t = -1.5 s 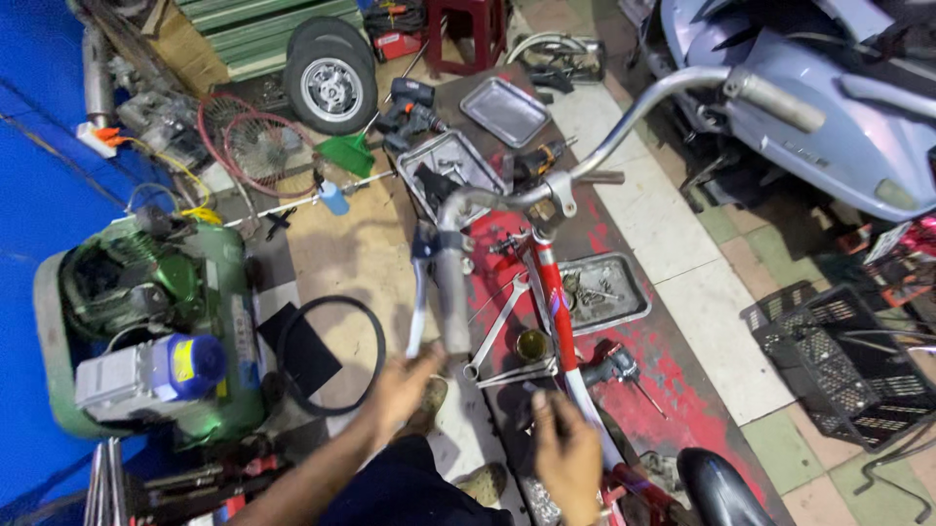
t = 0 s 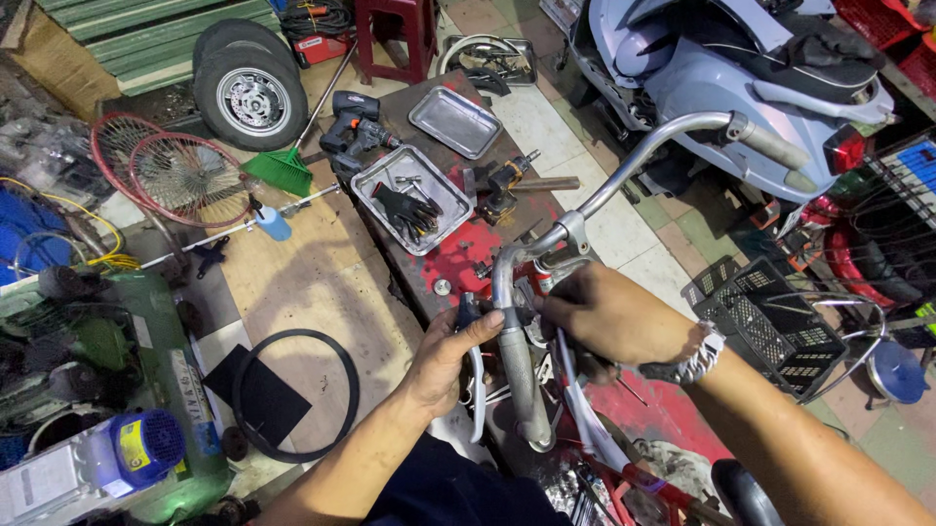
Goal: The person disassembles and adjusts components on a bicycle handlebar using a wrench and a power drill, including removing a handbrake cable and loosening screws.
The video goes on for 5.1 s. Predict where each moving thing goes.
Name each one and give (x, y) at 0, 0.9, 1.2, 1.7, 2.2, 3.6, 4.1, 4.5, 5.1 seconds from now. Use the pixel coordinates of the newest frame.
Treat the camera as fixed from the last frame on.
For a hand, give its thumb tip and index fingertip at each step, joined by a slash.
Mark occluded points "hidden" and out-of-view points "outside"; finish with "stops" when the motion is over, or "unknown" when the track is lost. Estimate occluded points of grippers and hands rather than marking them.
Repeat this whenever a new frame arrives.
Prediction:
chrome bicycle handlebar with grey grips and brake lever: (572, 228) (572, 230) (573, 225) (579, 229) (562, 238) (569, 218) (570, 209) (565, 215) (559, 221)
silver socket wrench: (529, 302) (529, 305) (531, 299) (531, 300) (561, 403) hidden hidden hidden hidden
left hand: (494, 318)/(504, 317) (492, 321)/(501, 324) (491, 318)/(504, 324) (491, 317)/(505, 323) (442, 293)/(458, 305) (494, 322)/(503, 324) (500, 320)/(507, 317) (492, 333)/(501, 329) (490, 340)/(496, 329)
right hand: (537, 308)/(562, 342) (555, 331)/(547, 323) (549, 326)/(546, 322) (552, 328)/(539, 311) (566, 320)/(557, 329) (539, 321)/(541, 327) (550, 306)/(549, 342) (540, 324)/(546, 340) (528, 331)/(534, 347)

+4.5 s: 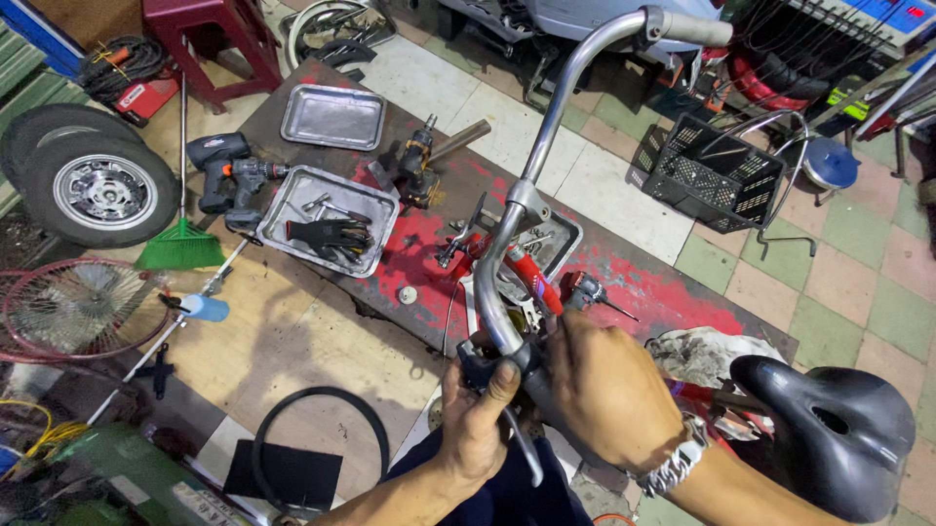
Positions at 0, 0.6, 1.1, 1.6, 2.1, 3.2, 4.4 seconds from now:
silver socket wrench: hidden hidden hidden (557, 337) (551, 331) (505, 288) (493, 415)
left hand: (511, 366)/(515, 347) (512, 370)/(510, 348) (513, 365)/(510, 343) (514, 357)/(516, 338) (502, 355)/(508, 335) (468, 339)/(482, 343) (415, 325)/(430, 335)
right hand: (556, 331)/(567, 339) (545, 341)/(557, 351) (552, 332)/(565, 340) (570, 352)/(584, 355) (553, 338)/(565, 348) (546, 305)/(506, 275) (499, 371)/(468, 361)

